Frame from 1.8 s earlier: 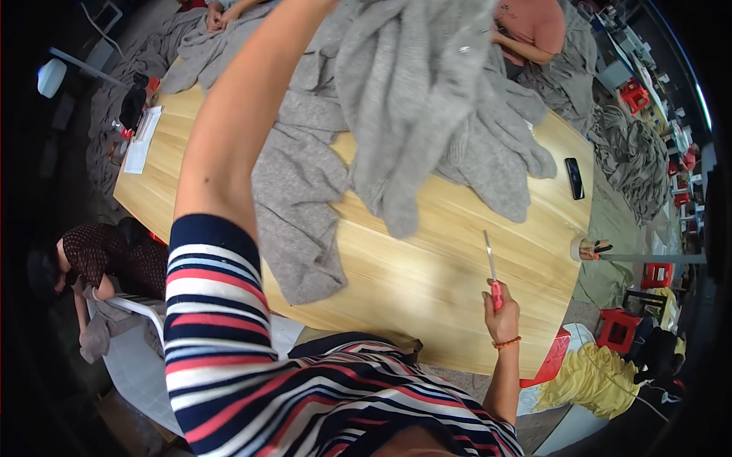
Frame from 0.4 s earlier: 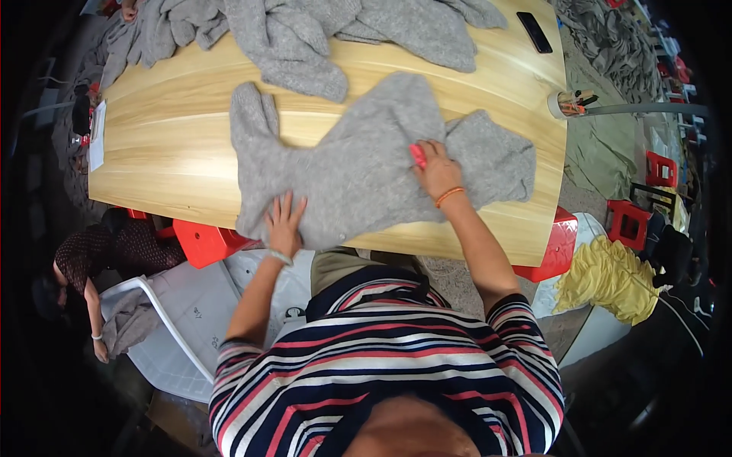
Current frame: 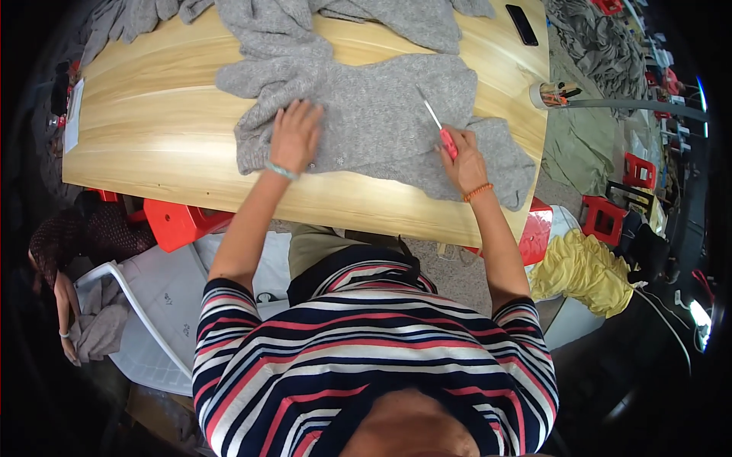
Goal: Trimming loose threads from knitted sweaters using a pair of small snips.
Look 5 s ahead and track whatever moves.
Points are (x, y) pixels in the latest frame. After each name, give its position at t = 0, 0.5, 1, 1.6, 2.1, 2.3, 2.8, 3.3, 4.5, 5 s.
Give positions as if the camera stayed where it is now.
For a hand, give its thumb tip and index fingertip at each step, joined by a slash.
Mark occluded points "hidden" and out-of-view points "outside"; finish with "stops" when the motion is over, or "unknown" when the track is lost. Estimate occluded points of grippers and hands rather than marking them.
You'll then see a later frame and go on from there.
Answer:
red-handled long-nozzle lighter: (446, 139) (375, 190) (381, 199) (378, 189) (454, 106) (458, 144) (455, 187) (460, 143) (423, 127) (435, 158)
grey knitted sweater: (372, 117) (370, 121) (371, 120) (372, 121) (367, 115) (374, 112) (384, 123) (376, 117) (334, 135) (344, 129)
left hand: (311, 137)/(320, 113) (347, 182)/(348, 152) (330, 177)/(329, 150) (312, 181)/(316, 156) (207, 36)/(200, 27) (307, 111)/(307, 85) (313, 187)/(319, 173) (368, 149)/(363, 133) (247, 167)/(244, 154) (373, 181)/(373, 151)
right hand: (439, 148)/(445, 129) (381, 202)/(378, 187) (385, 209)/(382, 193) (381, 201)/(383, 188) (447, 124)/(453, 98) (453, 162)/(459, 134) (459, 199)/(455, 180) (458, 155)/(454, 138) (433, 145)/(429, 117) (439, 172)/(438, 146)

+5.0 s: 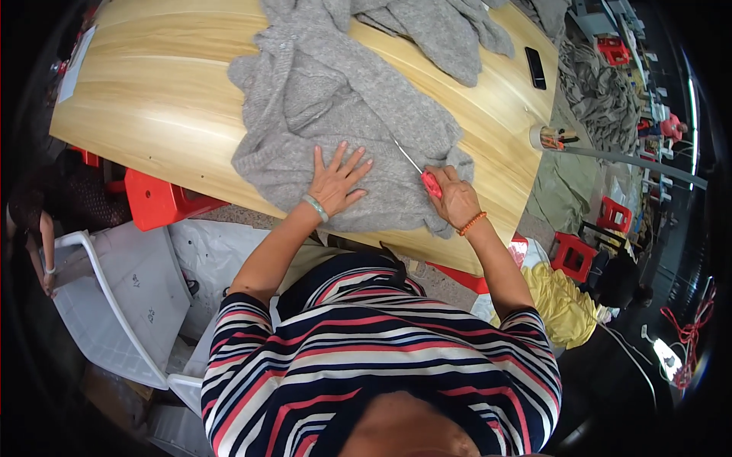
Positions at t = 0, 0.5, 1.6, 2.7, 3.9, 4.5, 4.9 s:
red-handled long-nozzle lighter: (428, 179) (374, 188) (413, 206) (364, 139) (223, 327) (244, 403) (253, 379)
grey knitted sweater: (349, 137) (355, 130) (363, 123) outside outside stops
bundle of grey knitted sweaters: hidden hidden hidden hidden (280, 427) (284, 406) (285, 412)
left hand: (364, 191)/(370, 162) (365, 192)/(370, 169) (288, 154)/(274, 117) outside (295, 424)/(297, 431) (291, 430)/(295, 450) (300, 399)/(300, 398)
right hand: (429, 193)/(432, 169) (378, 198)/(384, 188) (416, 217)/(418, 201) (359, 150)/(367, 130) (244, 334)/(249, 324) (258, 408)/(260, 395) (262, 390)/(266, 381)

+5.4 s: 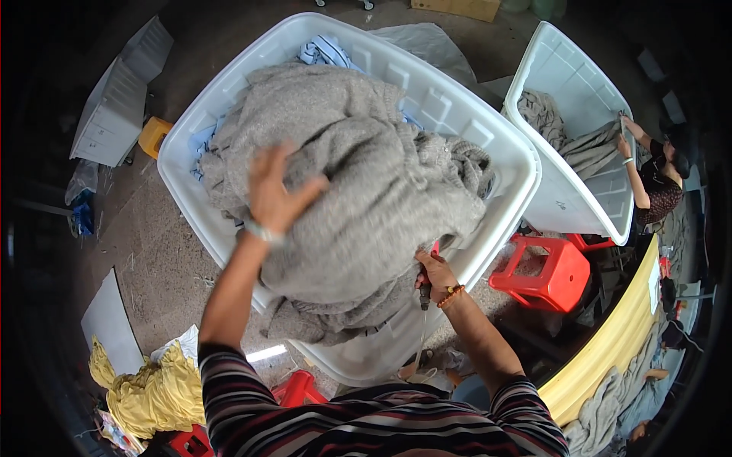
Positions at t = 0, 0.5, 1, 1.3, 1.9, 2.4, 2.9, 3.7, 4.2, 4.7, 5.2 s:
red-handled long-nozzle lighter: (435, 249) hidden hidden hidden hidden hidden hidden outside outside outside outside
bundle of grey knitted sweaters: (355, 206) (365, 230) (372, 229) (395, 266) (521, 362) outside outside outside outside outside outside
left hand: (321, 188)/(287, 143) (372, 284)/(368, 259) (318, 233)/(316, 219) (324, 281)/(332, 256) (439, 410)/(456, 395) outside outside (438, 398)/(452, 387) outside (484, 439)/(484, 426) outside
right hand: (416, 252)/(413, 255) (427, 247)/(414, 236) (406, 244)/(396, 242) (436, 252)/(410, 240) (522, 359)/(519, 345) (494, 412)/(497, 403) outside outside outside outside outside

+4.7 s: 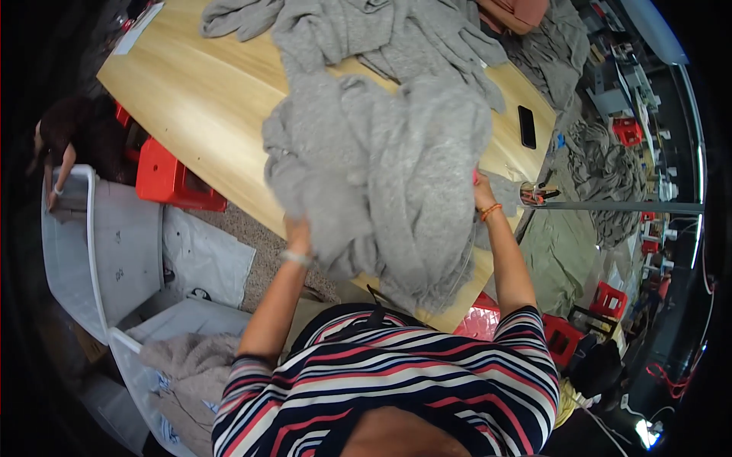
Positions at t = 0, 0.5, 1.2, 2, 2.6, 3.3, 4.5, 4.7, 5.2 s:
red-handled long-nozzle lighter: (476, 177) (459, 165) (474, 160) (214, 261) (274, 326) (497, 207) (570, 265) (593, 281) (565, 251)
bundle of grey knitted sweaters: (383, 177) (394, 164) (514, 184) stops
grey knitted sweater: (194, 360) (194, 360) (194, 360) (193, 369) (211, 318) (418, 141) (408, 190) (425, 183) (429, 170)
left hand: (308, 210)/(301, 207) (371, 200)/(382, 195) (322, 252)/(312, 243) (195, 376)/(195, 370) (263, 371)/(251, 354) (335, 165)/(325, 117) (321, 216)/(333, 195) (367, 206)/(379, 182) (341, 71)/(344, 69)
right hand: (457, 176)/(456, 169) (444, 187)/(443, 188) (453, 185)/(466, 175) (235, 289)/(245, 281) (290, 374)/(270, 343) (464, 236)/(485, 213) (531, 265)/(540, 251) (549, 273)/(559, 258) (547, 263)/(557, 256)

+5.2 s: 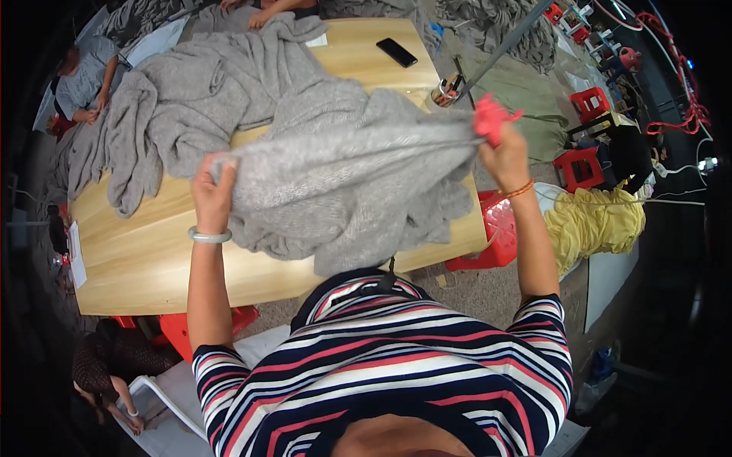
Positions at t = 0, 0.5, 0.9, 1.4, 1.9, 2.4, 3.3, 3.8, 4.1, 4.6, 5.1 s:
red-handled long-nozzle lighter: (489, 117) (458, 197) (449, 233) (383, 241) (400, 229) (425, 219) (413, 128) (395, 132) (515, 84) (491, 174) (416, 233)
grey knitted sweater: (343, 166) (361, 190) (340, 186) (348, 177) (354, 173) (336, 178) (341, 186) (348, 199) (347, 153) (356, 186) (347, 190)
left hand: (230, 167)/(230, 162) (300, 206)/(291, 180) (376, 222)/(383, 190) (336, 217)/(333, 189) (246, 155)/(245, 152) (269, 125)/(265, 126) (312, 250)/(329, 227) (334, 283)/(345, 270) (237, 210)/(241, 193) (281, 231)/(266, 207) (284, 218)/(278, 214)
right hand: (485, 138)/(487, 126) (473, 206)/(477, 191) (462, 239)/(462, 231) (398, 251)/(402, 241) (413, 238)/(410, 226) (434, 231)/(435, 219) (408, 146)/(418, 132) (410, 143)/(410, 132) (497, 107)/(499, 97) (483, 188)/(489, 180) (424, 244)/(418, 227)

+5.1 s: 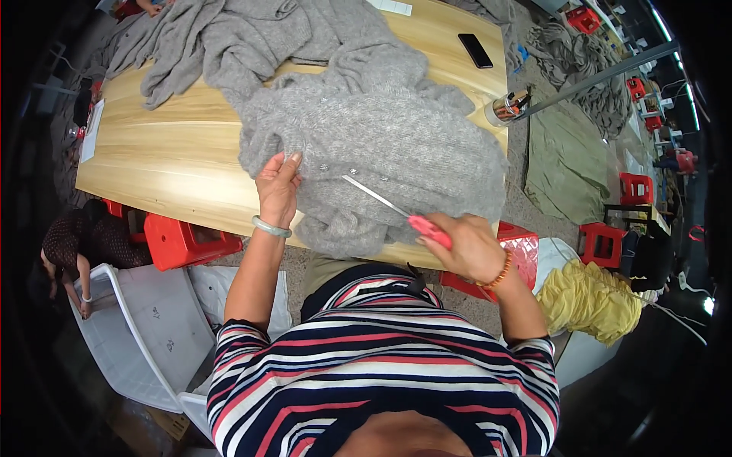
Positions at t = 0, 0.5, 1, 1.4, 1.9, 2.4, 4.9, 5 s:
red-handled long-nozzle lighter: (423, 226) (404, 211) (430, 226) (460, 247) (465, 241) (415, 247) (420, 231) (422, 227)
grey knitted sweater: (372, 154) (365, 152) (371, 161) (380, 163) (377, 166) (348, 156) (170, 104) (170, 104)
left hand: (296, 156)/(291, 150) (316, 156)/(315, 146) (348, 182)/(356, 177) (364, 180)/(370, 174) (298, 181)/(289, 176) (247, 125)/(240, 104) (352, 147)/(353, 151) (352, 147)/(354, 152)
right hand: (426, 241)/(428, 221) (411, 228)/(418, 212) (437, 243)/(441, 227) (464, 261)/(469, 246) (467, 252)/(466, 234) (423, 256)/(414, 238) (429, 239)/(428, 224) (428, 241)/(427, 224)

